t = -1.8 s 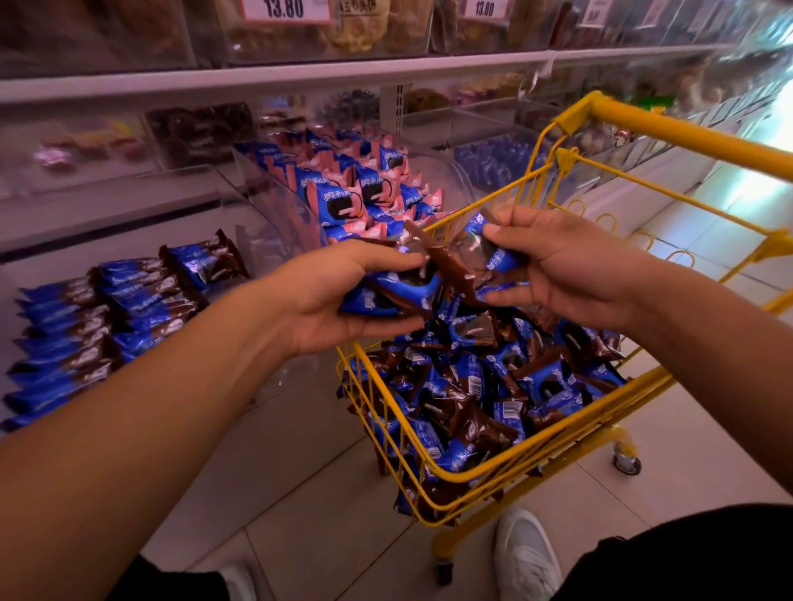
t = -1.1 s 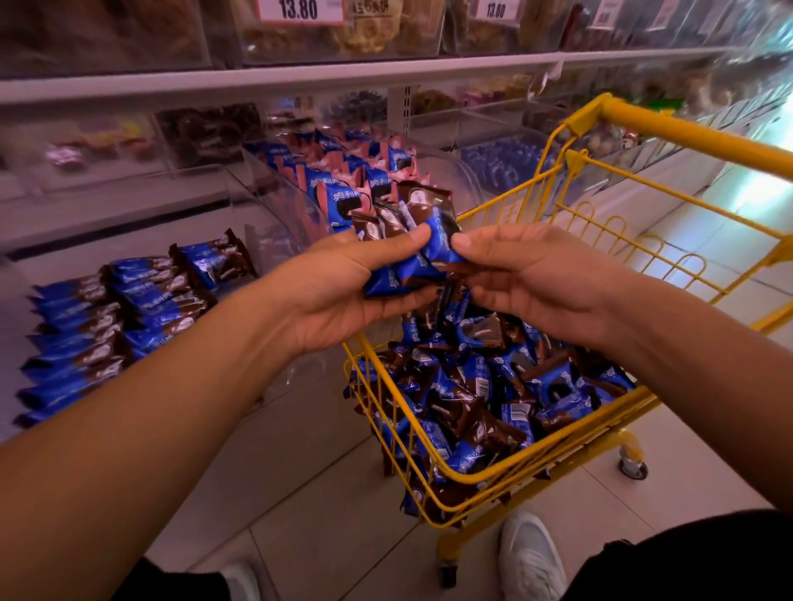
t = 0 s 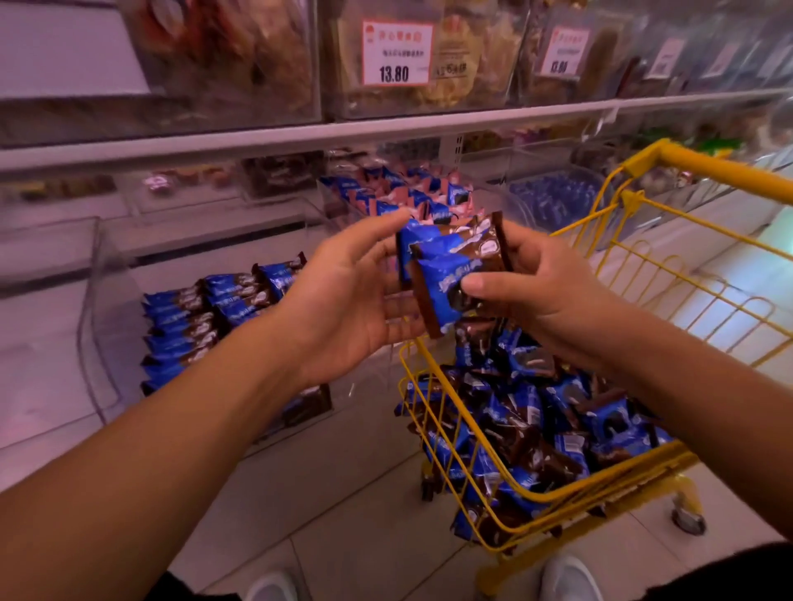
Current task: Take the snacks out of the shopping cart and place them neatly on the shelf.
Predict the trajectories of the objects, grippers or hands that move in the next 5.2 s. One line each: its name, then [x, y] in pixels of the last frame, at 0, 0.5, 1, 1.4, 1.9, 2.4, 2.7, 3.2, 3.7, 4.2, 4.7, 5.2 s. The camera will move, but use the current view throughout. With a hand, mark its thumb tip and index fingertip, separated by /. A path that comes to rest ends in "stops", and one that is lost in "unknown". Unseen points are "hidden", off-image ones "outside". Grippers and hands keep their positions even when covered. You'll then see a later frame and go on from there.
bunch of blue-brown snack packs: [452, 266] [363, 251] [289, 273] [294, 295] stops
bunch of blue-brown snack packs: hidden hidden hidden hidden hidden hidden hidden [500, 349] [463, 309] [440, 271] [469, 315] [466, 300]
left hand: [414, 220]/[447, 250] [354, 227]/[350, 222] [280, 304]/[256, 276] [271, 356]/[272, 319] [353, 249]/[326, 276] [496, 352]/[491, 319] [468, 361]/[484, 346] [491, 381]/[511, 333] [475, 298]/[464, 301] [458, 286]/[447, 270] [470, 266]/[491, 337] [457, 266]/[497, 328]
right hand: [457, 298]/[448, 248] [338, 310]/[356, 209] [311, 297]/[303, 258] [309, 319]/[281, 264] [415, 259]/[439, 253] [549, 382]/[532, 297] [543, 398]/[515, 323] [545, 406]/[524, 368] [534, 437]/[507, 402] [520, 360]/[504, 339] [493, 298]/[475, 263] [479, 296]/[473, 250]

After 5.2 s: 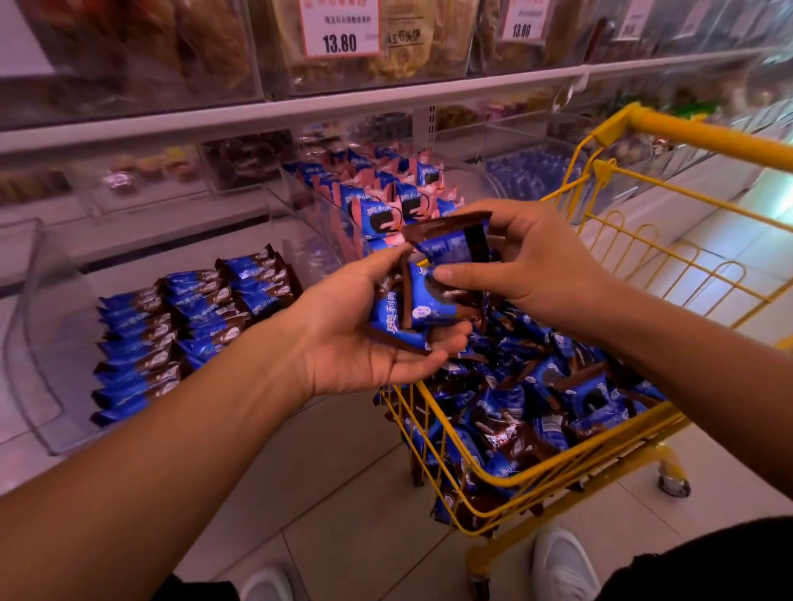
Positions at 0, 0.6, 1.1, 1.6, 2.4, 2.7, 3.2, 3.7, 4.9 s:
bunch of blue-brown snack packs: [428, 283] [418, 269] [403, 285] [355, 340] [198, 268] [252, 279] [277, 315] stops
left hand: [416, 247]/[462, 309] [400, 294]/[432, 259] [434, 324]/[443, 281] [360, 411]/[395, 321] [169, 236]/[193, 242] [231, 266]/[216, 268] [267, 356]/[248, 319] [346, 232]/[319, 265] [547, 589]/[513, 514]
right hand: [440, 277]/[431, 229] [477, 295]/[462, 221] [461, 308]/[434, 246] [395, 402]/[328, 311] [224, 294]/[185, 235] [286, 304]/[253, 262] [301, 339]/[257, 285] [437, 250]/[459, 251] [603, 534]/[526, 440]

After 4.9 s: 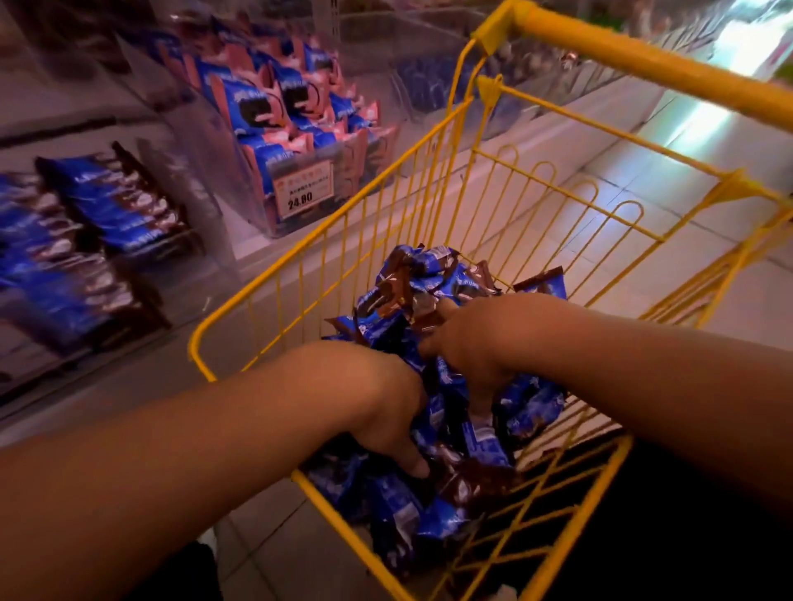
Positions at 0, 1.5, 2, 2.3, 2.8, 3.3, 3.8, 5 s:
bunch of blue-brown snack packs: hidden [369, 157] [301, 127] [338, 138] [348, 139] [283, 152] [83, 157] [149, 248]
left hand: [423, 465]/[402, 410] [356, 105]/[343, 118] [271, 78]/[282, 95] [304, 111]/[327, 121] [291, 132]/[343, 132] [266, 108]/[299, 140] [31, 168]/[3, 97] [88, 262]/[65, 276]
right hand: [478, 415]/[420, 345] [375, 134]/[365, 154] [360, 127]/[370, 79] [354, 142]/[374, 104] [391, 136]/[375, 104] [294, 172]/[297, 112] [83, 201]/[47, 124] [145, 270]/[144, 236]

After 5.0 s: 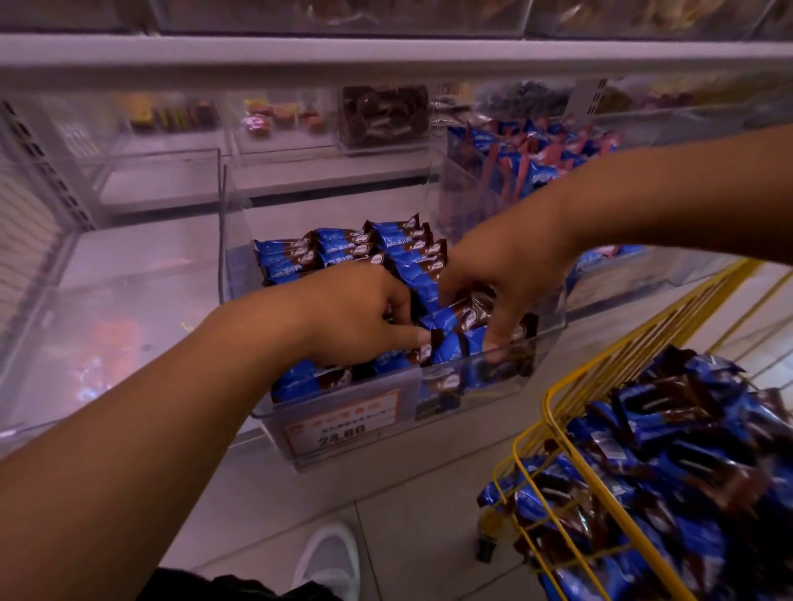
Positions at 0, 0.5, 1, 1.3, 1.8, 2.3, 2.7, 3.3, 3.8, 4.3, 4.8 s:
bunch of blue-brown snack packs: [465, 328] [459, 336] [461, 339] [473, 340] [481, 347] stops
bunch of blue-brown snack packs: hidden hidden hidden hidden hidden hidden hidden [690, 449] outside [687, 305] [697, 292]
left hand: [435, 338]/[407, 342] [444, 346]/[440, 325] [439, 350]/[436, 326] [444, 353]/[440, 326] [389, 358]/[379, 340] [593, 304]/[545, 311] [628, 548]/[575, 487] [647, 512]/[622, 495] [686, 318]/[725, 376] [708, 327]/[693, 280] [593, 259]/[664, 283]
right hand: [481, 359]/[454, 313] [500, 362]/[485, 332] [477, 335]/[495, 321] [497, 338]/[501, 335] [429, 297]/[435, 302] [776, 508]/[735, 453] [748, 518]/[654, 380] [743, 490]/[671, 443] outside outside/[709, 259] [757, 340]/[708, 250]

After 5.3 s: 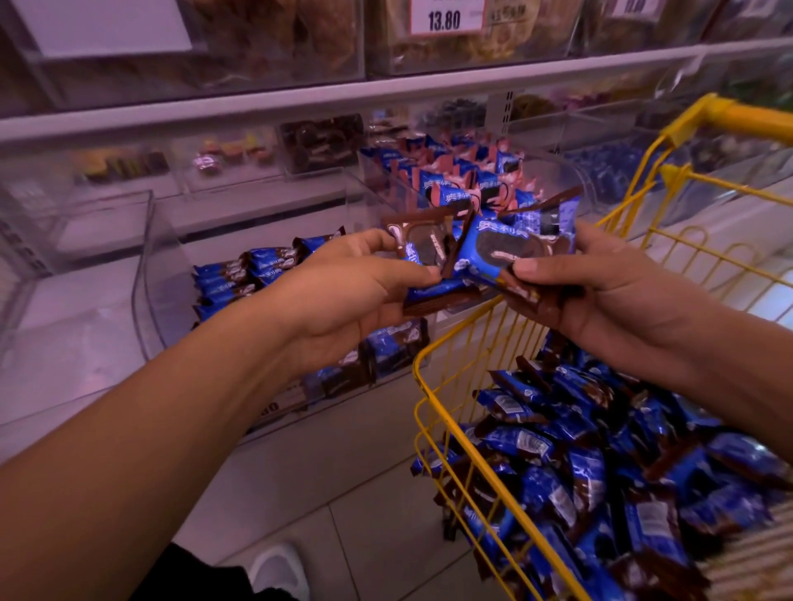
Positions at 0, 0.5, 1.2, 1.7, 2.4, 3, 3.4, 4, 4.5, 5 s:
bunch of blue-brown snack packs: [483, 254] [485, 270] [464, 261] [382, 242] [240, 226] [223, 254] [225, 261] [216, 258] stops
left hand: [440, 277]/[439, 248] [479, 314]/[490, 294] [432, 290]/[423, 241] [337, 259]/[358, 229] [168, 169]/[173, 193] [160, 257]/[163, 271] [162, 244]/[174, 256] [533, 467]/[526, 407] [469, 447]/[474, 431] [465, 480]/[455, 455]
right hand: [521, 275]/[502, 226] [494, 316]/[491, 234] [500, 299]/[511, 214] [407, 255]/[417, 178] [224, 257]/[188, 228] [208, 282]/[177, 230] [206, 272]/[183, 216] [592, 476]/[564, 398] [540, 498]/[492, 395] [567, 431]/[535, 410]

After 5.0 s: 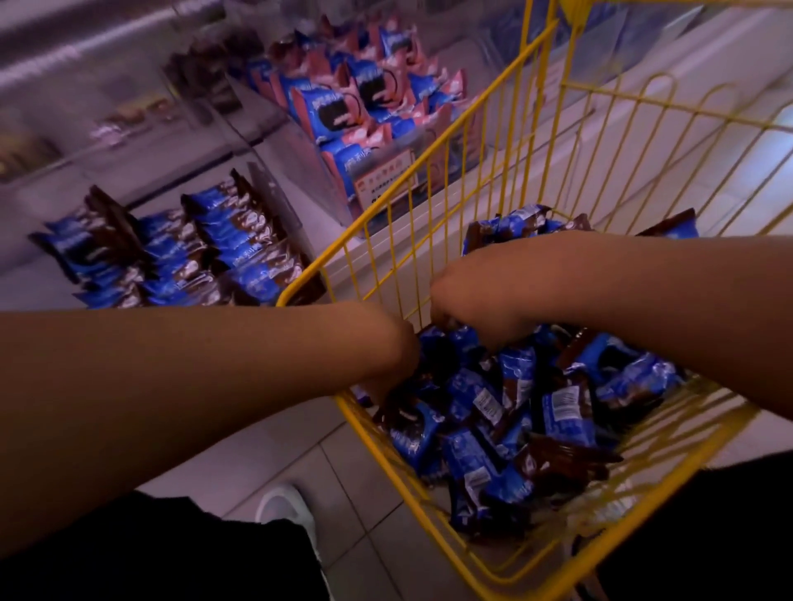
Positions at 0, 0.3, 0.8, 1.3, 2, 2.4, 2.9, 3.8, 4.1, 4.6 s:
bunch of blue-brown snack packs: hidden hidden [447, 257] [349, 154] [213, 238] [275, 208] [288, 200] [293, 249] [208, 268] [91, 244]
left hand: [393, 403]/[390, 381] [393, 343]/[372, 330] [272, 213]/[314, 219] [235, 173]/[298, 177] [192, 177]/[257, 201] [193, 146]/[232, 162] [216, 166]/[281, 165] [261, 231]/[327, 204] [159, 239]/[222, 165] outside
right hand: [483, 335]/[456, 321] [475, 368]/[440, 309] [478, 289]/[432, 259] [431, 113]/[371, 95] [299, 251]/[262, 256] [325, 228]/[300, 173] [307, 186]/[281, 143] [315, 262]/[274, 120] [221, 305]/[154, 198] [70, 264]/[78, 200]

